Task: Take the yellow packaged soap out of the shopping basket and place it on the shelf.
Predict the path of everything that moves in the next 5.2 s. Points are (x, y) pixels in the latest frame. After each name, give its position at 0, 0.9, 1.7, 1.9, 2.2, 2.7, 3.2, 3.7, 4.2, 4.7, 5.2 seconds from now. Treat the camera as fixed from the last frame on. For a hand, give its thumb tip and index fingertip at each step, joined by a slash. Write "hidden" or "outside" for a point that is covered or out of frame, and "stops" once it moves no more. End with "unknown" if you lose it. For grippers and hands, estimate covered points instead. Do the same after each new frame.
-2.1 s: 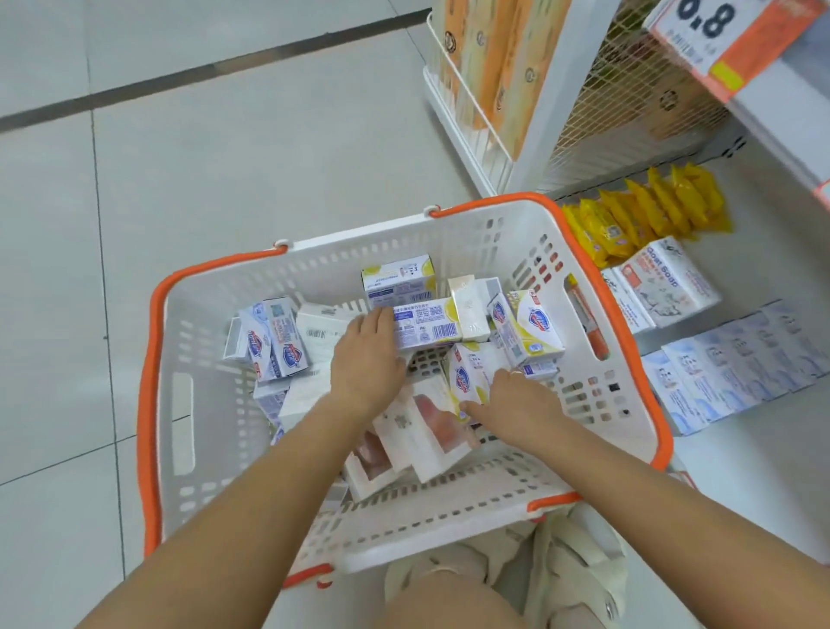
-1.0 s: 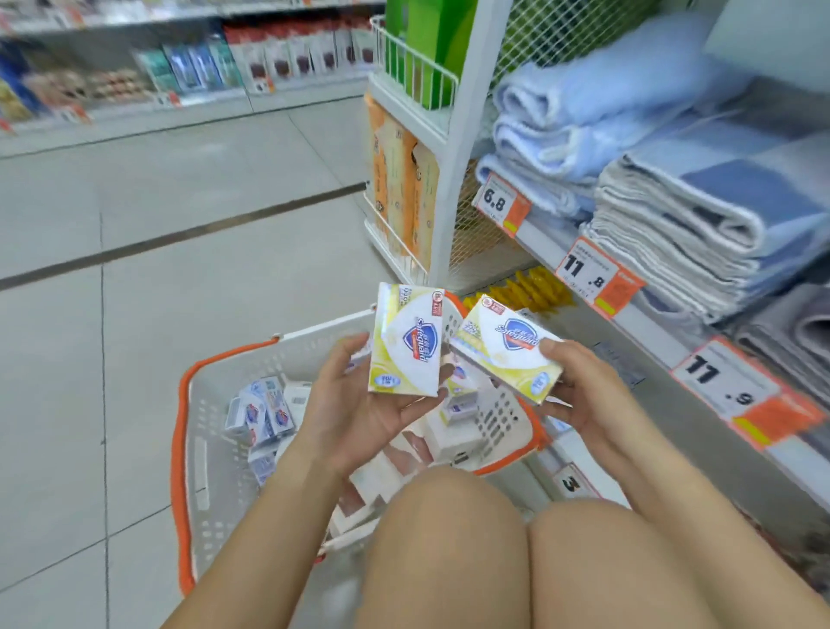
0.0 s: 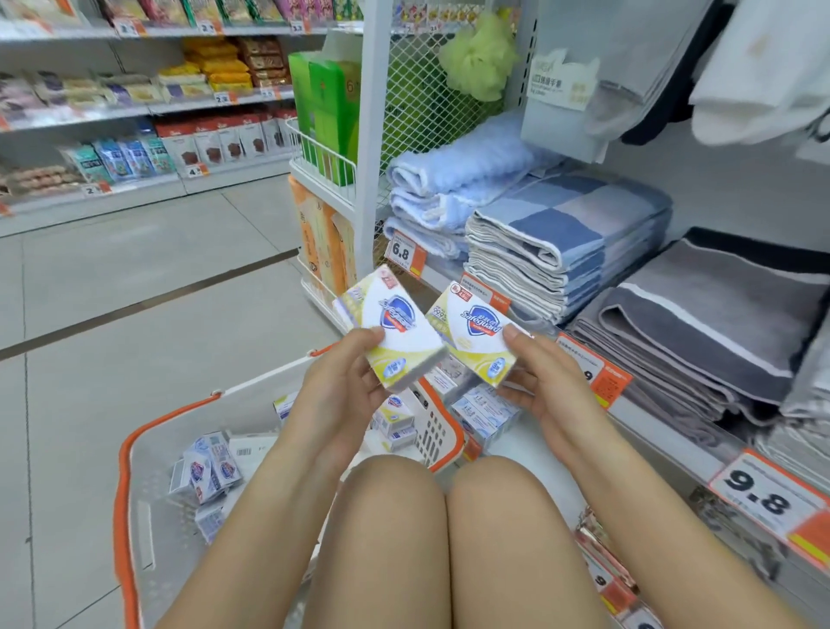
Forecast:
yellow and white soap box: (392, 328) (418, 334) (462, 331) (470, 343) (493, 365) (535, 449) (528, 467) (525, 463) (539, 468) stops
yellow and white soap box: (476, 332) (485, 348) (519, 373) (514, 384) (490, 409) (556, 440) (537, 453) (534, 450) (542, 455) stops
yellow and white soap box: (287, 406) (287, 406) (287, 406) (287, 406) (287, 406) (287, 406) (287, 406) (287, 406) (287, 406) (307, 403) (323, 405)
left hand: (388, 336)/(401, 321) (417, 329)/(416, 304) (466, 348)/(423, 315) (473, 355)/(463, 332) (495, 370)/(487, 349) (475, 404)/(463, 386) (466, 429)/(459, 413) (464, 428)/(456, 410) (333, 414)/(324, 400) (296, 416)/(292, 398) (322, 416)/(308, 398)
right hand: (502, 326)/(489, 336) (508, 334)/(492, 341) (537, 334)/(499, 338) (541, 335)/(494, 343) (517, 375)/(494, 378) (537, 452)/(552, 450) (528, 493)/(547, 452) (516, 478)/(551, 443) (394, 421)/(391, 399) (379, 427)/(388, 401) (373, 439)/(379, 395)

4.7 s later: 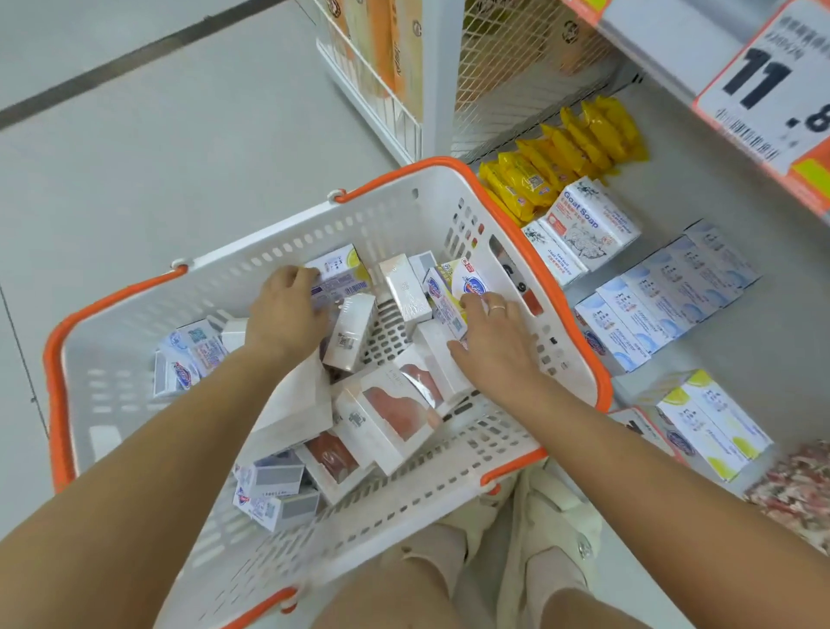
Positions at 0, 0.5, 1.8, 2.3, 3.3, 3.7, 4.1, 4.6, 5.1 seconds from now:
yellow and white soap box: (336, 275) (362, 278) (352, 241) (662, 278) (686, 507) outside outside (814, 518) (797, 380)
yellow and white soap box: (458, 291) (459, 289) (473, 310) (629, 329) (786, 382) outside outside outside (824, 361)
left hand: (320, 303)/(311, 271) (361, 302)/(337, 271) (363, 266)/(342, 221) (664, 388)/(631, 206) (819, 514)/outside unknown
right hand: (451, 332)/(466, 288) (438, 346)/(452, 277) (503, 317)/(493, 313) (693, 407)/(685, 371) outside outside outside (810, 565)/outside (809, 394)/outside

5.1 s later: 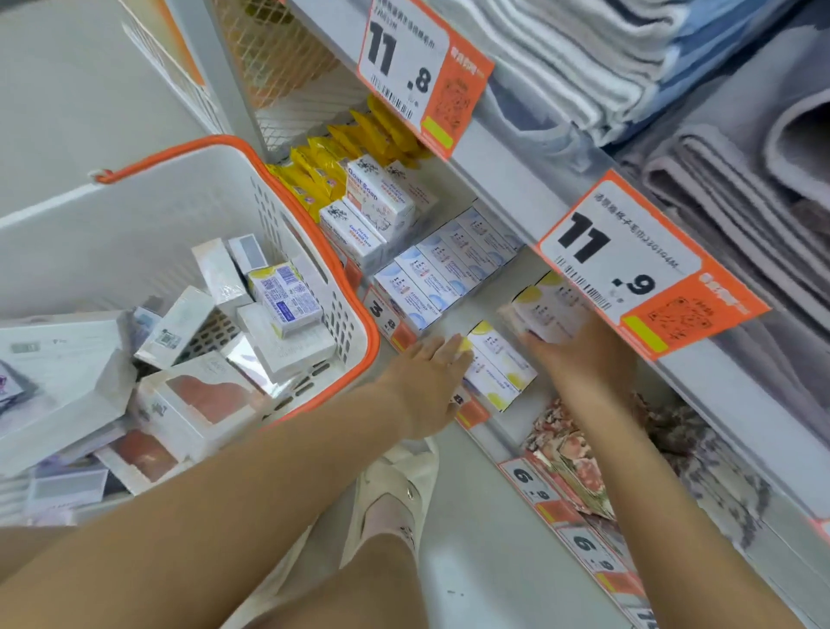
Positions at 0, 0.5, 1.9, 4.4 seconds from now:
yellow and white soap box: (538, 316) (512, 328) (513, 333) (528, 328)
yellow and white soap box: (560, 300) (528, 311) (528, 315) (538, 319)
left hand: (461, 396)/(471, 343) (447, 400)/(472, 343) (442, 403)/(470, 344) (236, 260)/(235, 228)
right hand: (532, 325)/(561, 316) (507, 328)/(530, 289) (534, 320)/(545, 318) (323, 315)/(335, 272)

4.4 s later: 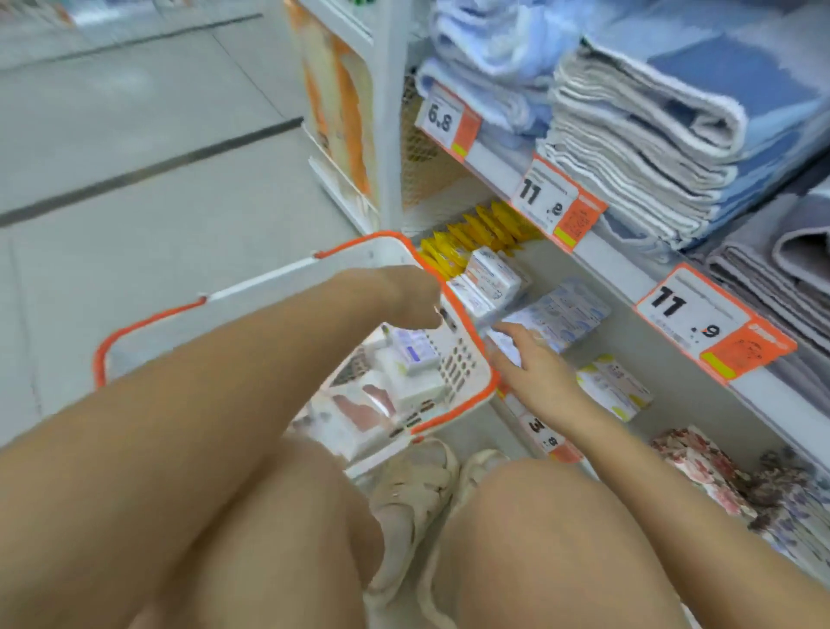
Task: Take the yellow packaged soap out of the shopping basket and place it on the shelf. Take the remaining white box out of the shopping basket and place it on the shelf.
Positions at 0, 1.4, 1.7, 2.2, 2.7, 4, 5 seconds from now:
white box with pink window: hidden (275, 388) (279, 332) (305, 318) (498, 358) outside outside
white box with pink window: hidden (364, 382) (390, 331) (399, 278) (593, 325) outside outside
left hand: (437, 307)/(427, 290) (271, 403)/(259, 374) (254, 324)/(262, 337) (285, 273)/(310, 290) (563, 218)/(568, 299) outside outside
right hand: (487, 345)/(488, 321) (363, 393)/(382, 371) (405, 345)/(415, 311) (460, 307)/(448, 274) (670, 363)/(629, 321) outside outside

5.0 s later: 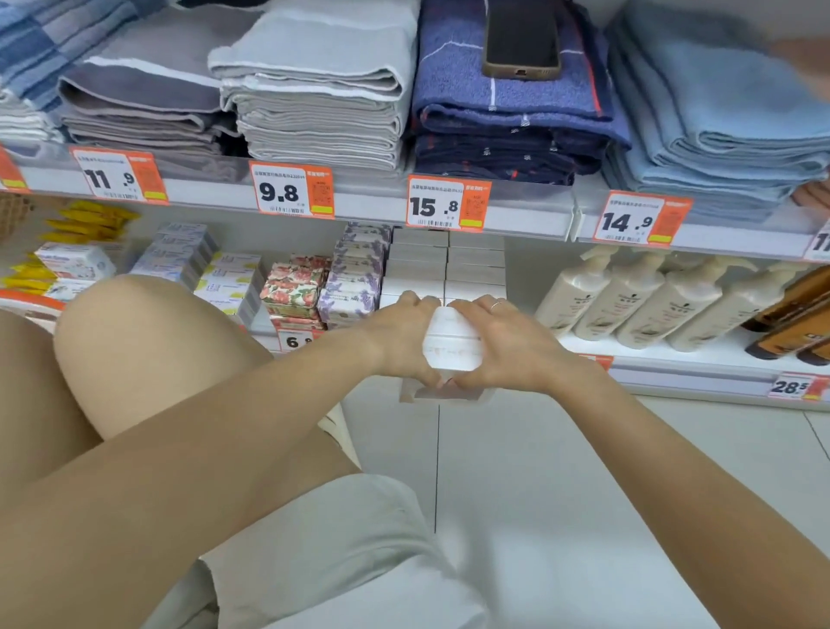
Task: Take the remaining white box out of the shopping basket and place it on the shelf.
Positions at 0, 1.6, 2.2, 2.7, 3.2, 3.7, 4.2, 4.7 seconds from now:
white box with pink window: (453, 324) (417, 259) (411, 248) stops
white box with pink window: (453, 357) (417, 281) (409, 267) stops
left hand: (444, 385)/(439, 305) (398, 270)/(391, 255) unknown
right hand: (447, 379)/(449, 297) (443, 276)/(451, 242) (364, 286)/(358, 255) outside (2, 378)/outside (12, 430)/outside outside outside

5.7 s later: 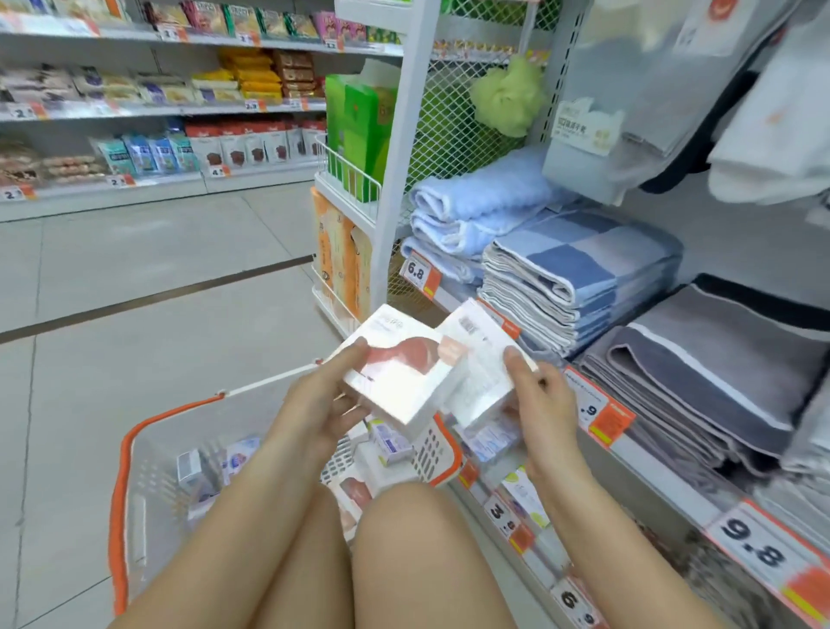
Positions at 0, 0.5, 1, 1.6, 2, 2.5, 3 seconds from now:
white box with pink window: (399, 364) (379, 367) (406, 353) outside outside outside outside
white box with pink window: (481, 363) (439, 343) (468, 372) outside outside outside outside
left hand: (370, 349)/(376, 356) (375, 354)/(398, 351) (405, 351)/(401, 349) outside outside outside outside
right hand: (505, 351)/(511, 373) (465, 384)/(446, 362) (499, 360)/(476, 355) outside outside outside outside

